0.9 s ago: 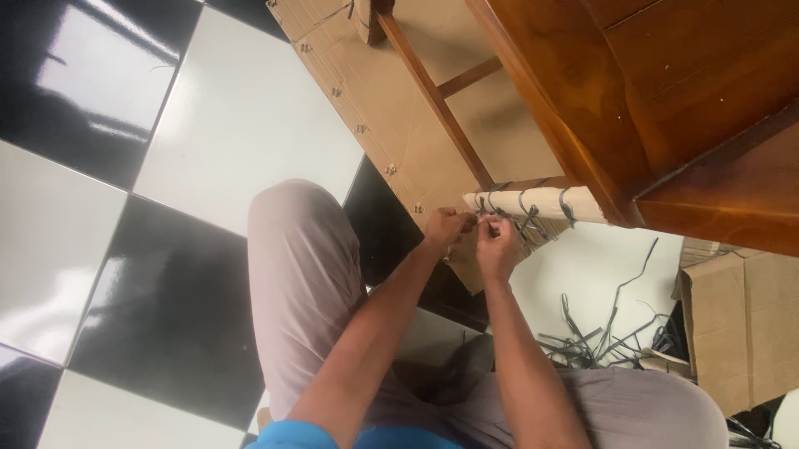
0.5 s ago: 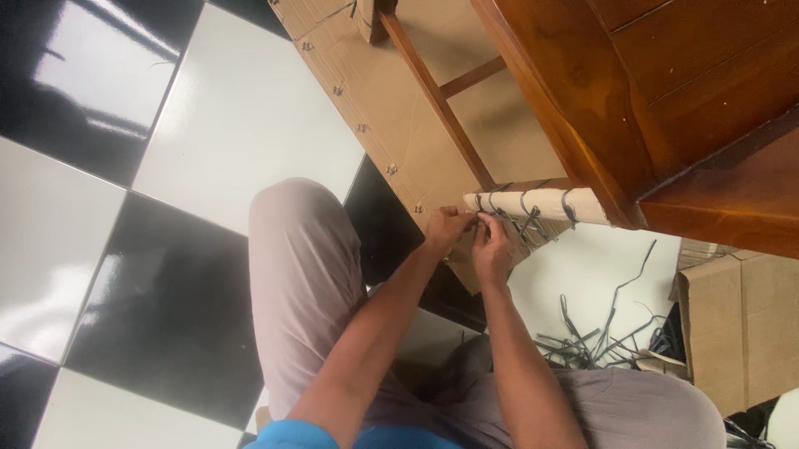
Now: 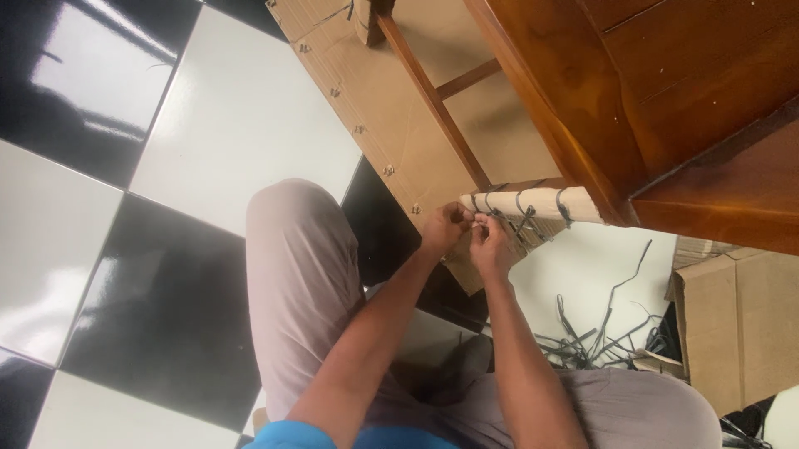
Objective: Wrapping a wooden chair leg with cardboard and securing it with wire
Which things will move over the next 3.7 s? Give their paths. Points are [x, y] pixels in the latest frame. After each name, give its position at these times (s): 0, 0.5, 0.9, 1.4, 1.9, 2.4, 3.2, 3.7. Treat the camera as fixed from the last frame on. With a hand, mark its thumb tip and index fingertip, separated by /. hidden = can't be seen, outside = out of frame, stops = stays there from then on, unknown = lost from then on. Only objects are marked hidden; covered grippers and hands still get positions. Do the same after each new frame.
brown wooden chair: [659, 87] [659, 87] [659, 87] [659, 87] [659, 87] [659, 87] [686, 69] [716, 55]
black tie wire: [473, 212] [476, 214] [472, 208] [469, 204] [477, 210] [502, 226] stops
left hand: [473, 223]/[473, 217] [472, 223]/[468, 221] [465, 212]/[463, 213] [460, 206]/[457, 207] [464, 213]/[459, 212] [490, 109]/[486, 94] [556, 5]/outside outside
right hand: [478, 224]/[479, 218] [480, 225]/[478, 221] [482, 222]/[486, 224] [483, 216]/[491, 220] [524, 222]/[529, 226] [795, 289]/outside [707, 218]/[782, 188] [730, 202]/[784, 176]

